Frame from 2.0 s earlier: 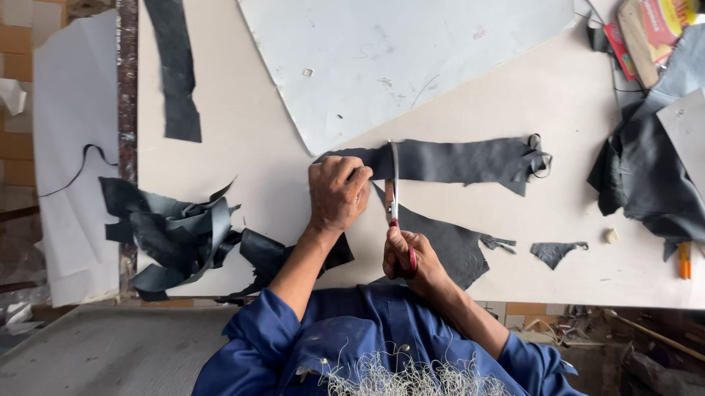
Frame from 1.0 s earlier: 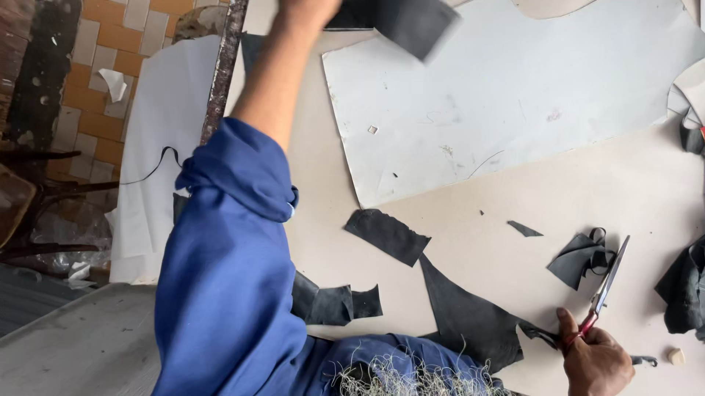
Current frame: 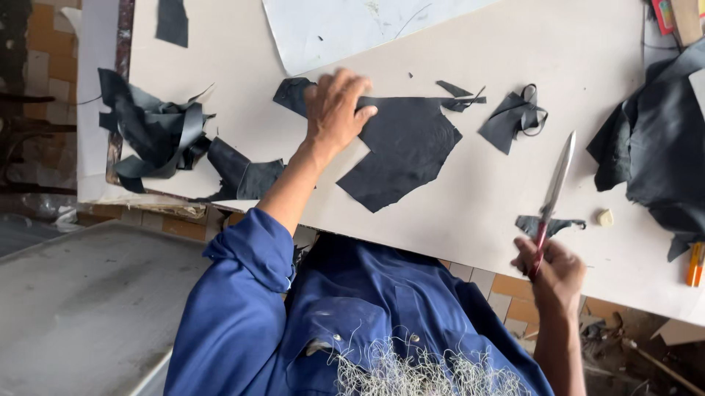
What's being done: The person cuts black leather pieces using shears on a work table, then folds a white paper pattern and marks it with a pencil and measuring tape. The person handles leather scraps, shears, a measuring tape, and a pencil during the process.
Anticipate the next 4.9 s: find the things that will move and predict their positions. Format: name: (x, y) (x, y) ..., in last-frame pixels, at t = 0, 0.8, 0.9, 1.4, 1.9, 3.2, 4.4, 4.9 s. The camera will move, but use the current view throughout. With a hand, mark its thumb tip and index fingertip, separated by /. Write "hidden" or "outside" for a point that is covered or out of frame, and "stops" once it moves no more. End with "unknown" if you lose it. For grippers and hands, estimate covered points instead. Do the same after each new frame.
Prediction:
red-handled shears: (546, 213) (467, 271) (461, 262) (446, 241) (445, 220) (435, 236) (473, 184) (473, 184)
large pointed black leather piece: (399, 148) (399, 155) (400, 156) (401, 158) (399, 159) (400, 151) (371, 172) (371, 172)
large crumpled black leather hide: (655, 148) (655, 148) (655, 148) (655, 148) (655, 148) (655, 148) outside outside
pale rectangular card strip: outside outside outside outside outside outside (652, 147) (676, 116)
thin spiky leather trimmings: (463, 100) (413, 77) (413, 76) (465, 194) stops
left hand: (373, 108)/(364, 86) (405, 196)/(394, 178) (409, 203)/(405, 180) (411, 212)/(410, 178) (405, 219)/(407, 179) (391, 192)/(392, 192) (377, 170)/(360, 132) (381, 178)/(354, 148)
right hand: (519, 241)/(523, 244) (474, 300)/(473, 311) (469, 296)/(462, 299) (438, 271)/(439, 280) (432, 240)/(432, 257) (429, 258)/(426, 276) (624, 232)/(695, 219) unknown

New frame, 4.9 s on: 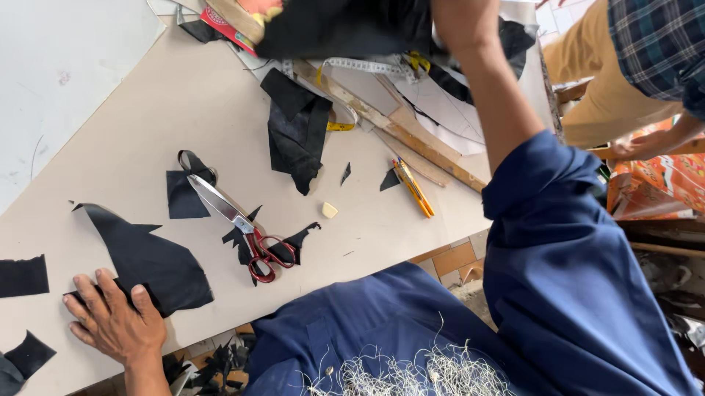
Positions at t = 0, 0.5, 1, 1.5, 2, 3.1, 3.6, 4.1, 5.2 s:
red-handled shears: (243, 225) (243, 225) (243, 225) (243, 225) (243, 225) (281, 224) (287, 213) (284, 281) (263, 248)
rectangular dark leather patch: (295, 123) (295, 123) (303, 131) (168, 344) (175, 320) (151, 321) stops
large crumpled black leather hide: (363, 55) (362, 28) (306, 59) stops
pale rectangular card strip: (326, 77) (296, 58) (258, 34) stops
left hand: (136, 285)/(104, 270) (142, 296)/(107, 280) (199, 286)/(132, 286) (213, 366)/(210, 309) (149, 321)/(141, 311) (146, 330)/(122, 321) (226, 325)/(186, 299) (230, 315)/(191, 286) (232, 319)/(193, 285)

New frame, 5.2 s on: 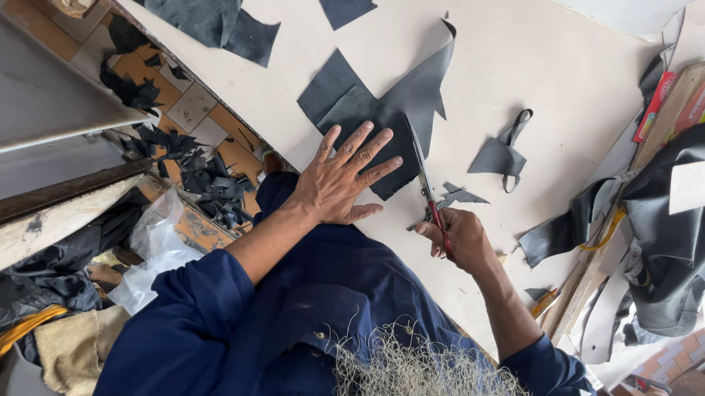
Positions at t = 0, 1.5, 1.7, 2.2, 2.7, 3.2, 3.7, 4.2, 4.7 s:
red-handled shears: (428, 195) (436, 151) (426, 147) (457, 245) (357, 241) (350, 176) (366, 207) (391, 282) (413, 246)
small square leather offcut: hidden hidden hidden hidden (381, 128) (375, 118) (387, 141) (384, 102) (384, 102)
left hand: (385, 212)/(400, 160) (388, 216)/(404, 166) (388, 214)/(403, 164) (378, 206)/(397, 157) (348, 174)/(368, 152) (350, 150)/(354, 150) (347, 146)/(353, 142) (381, 215)/(422, 192) (382, 214)/(423, 192)
right hand: (418, 227)/(434, 239) (438, 185)/(462, 183) (433, 184)/(460, 178) (469, 265)/(449, 267) (352, 274)/(319, 272) (315, 201)/(295, 216) (319, 225)/(305, 232) (364, 301)/(341, 303) (362, 248)/(347, 260)

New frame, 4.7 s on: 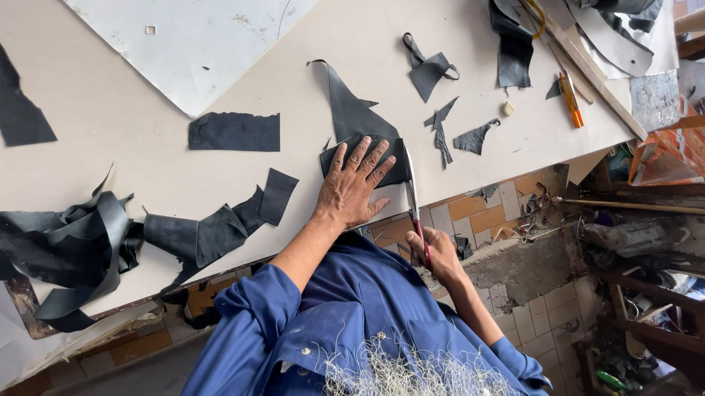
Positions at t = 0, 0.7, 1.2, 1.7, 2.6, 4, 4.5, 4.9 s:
red-handled shears: (414, 211) (474, 185) (492, 192) (491, 144) hidden (541, 154) stops
large pointed black leather piece: (350, 110) (350, 110) (350, 110) (350, 110) (214, 121) hidden hidden hidden
rectangular dark leather patch: (365, 162) (378, 151) (377, 186) outside stops
leather scrap with looped tail: (430, 73) (430, 73) (430, 73) (365, 98) hidden hidden hidden hidden
small triangular leather scrap: (474, 139) (474, 139) (474, 139) (474, 139) (325, 97) hidden hidden hidden
tangled bunch of leather scraps: (68, 253) (68, 253) (68, 253) (68, 253) (68, 253) (275, 118) (251, 132) hidden
curled wide leather strip: hidden hidden hidden hidden hidden (137, 256) (94, 239) (181, 213)
left hand: (389, 203)/(393, 158) (388, 177)/(396, 153) (360, 188)/(361, 184) (364, 86)/(336, 34) (284, 268)/(284, 264) (172, 244)/(86, 217) (88, 220)/(104, 209) (179, 192)/(183, 168)
right hand: (406, 235)/(412, 249) (465, 194)/(458, 213) (473, 209)/(472, 219) (479, 180)/(495, 172) (311, 165)/(300, 90) (344, 96)/(373, 49) (283, 142)/(274, 95) (225, 171)/(220, 164)

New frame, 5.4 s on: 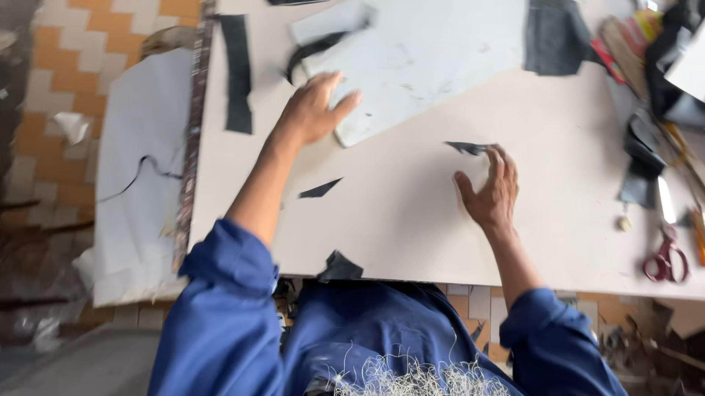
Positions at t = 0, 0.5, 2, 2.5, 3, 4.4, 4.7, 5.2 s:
curled wide leather strip: (325, 42) (386, 26) hidden hidden hidden hidden hidden hidden
white paper pattern: hidden hidden outside outside outside (472, 179) (478, 177) (477, 182)
left hand: (357, 105)/(344, 85) (410, 185)/(417, 164) outside outside (594, 174)/(561, 93) (363, 211)/(340, 203) (370, 214)/(344, 206) (372, 218)/(344, 207)
right hand: (456, 177)/(487, 149) (316, 289)/(312, 261) outside outside outside (574, 251)/(599, 234) (571, 256)/(593, 238) (579, 266)/(591, 244)

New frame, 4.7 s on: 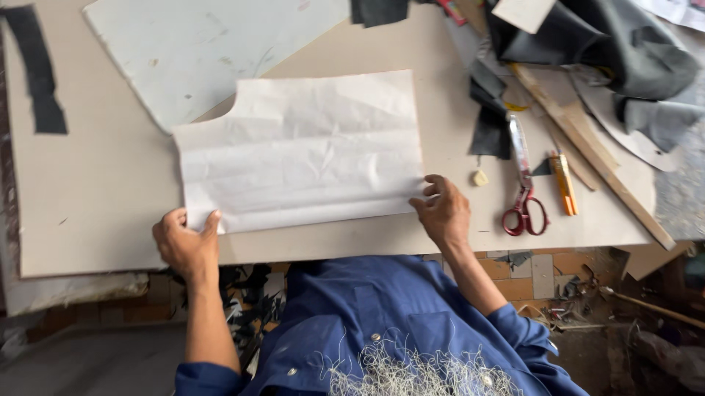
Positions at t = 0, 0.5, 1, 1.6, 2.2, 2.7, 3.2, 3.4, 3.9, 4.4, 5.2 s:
white paper pattern: (306, 152) (305, 158) (307, 156) (303, 156) (289, 177) (305, 87) (371, 113) (365, 109) (338, 107) (308, 142) (304, 150)
left hand: (218, 217)/(185, 217) (221, 220)/(188, 218) (210, 223)/(191, 215) (206, 226)/(189, 221) (243, 222)/(225, 215) (274, 179)/(236, 137) (308, 184)/(299, 150) (329, 211)/(327, 174) (348, 223)/(335, 187) (329, 170)/(314, 130) (351, 169)/(347, 152)
right hand: (411, 203)/(427, 180) (417, 211)/(420, 189) (414, 201)/(431, 178) (412, 200)/(430, 172) (343, 109)/(345, 97) (485, 96)/(479, 92) (513, 80)/(509, 81) (510, 55)/(503, 60) (427, 154)/(437, 128) (367, 178)/(391, 132) (395, 163)/(399, 142)

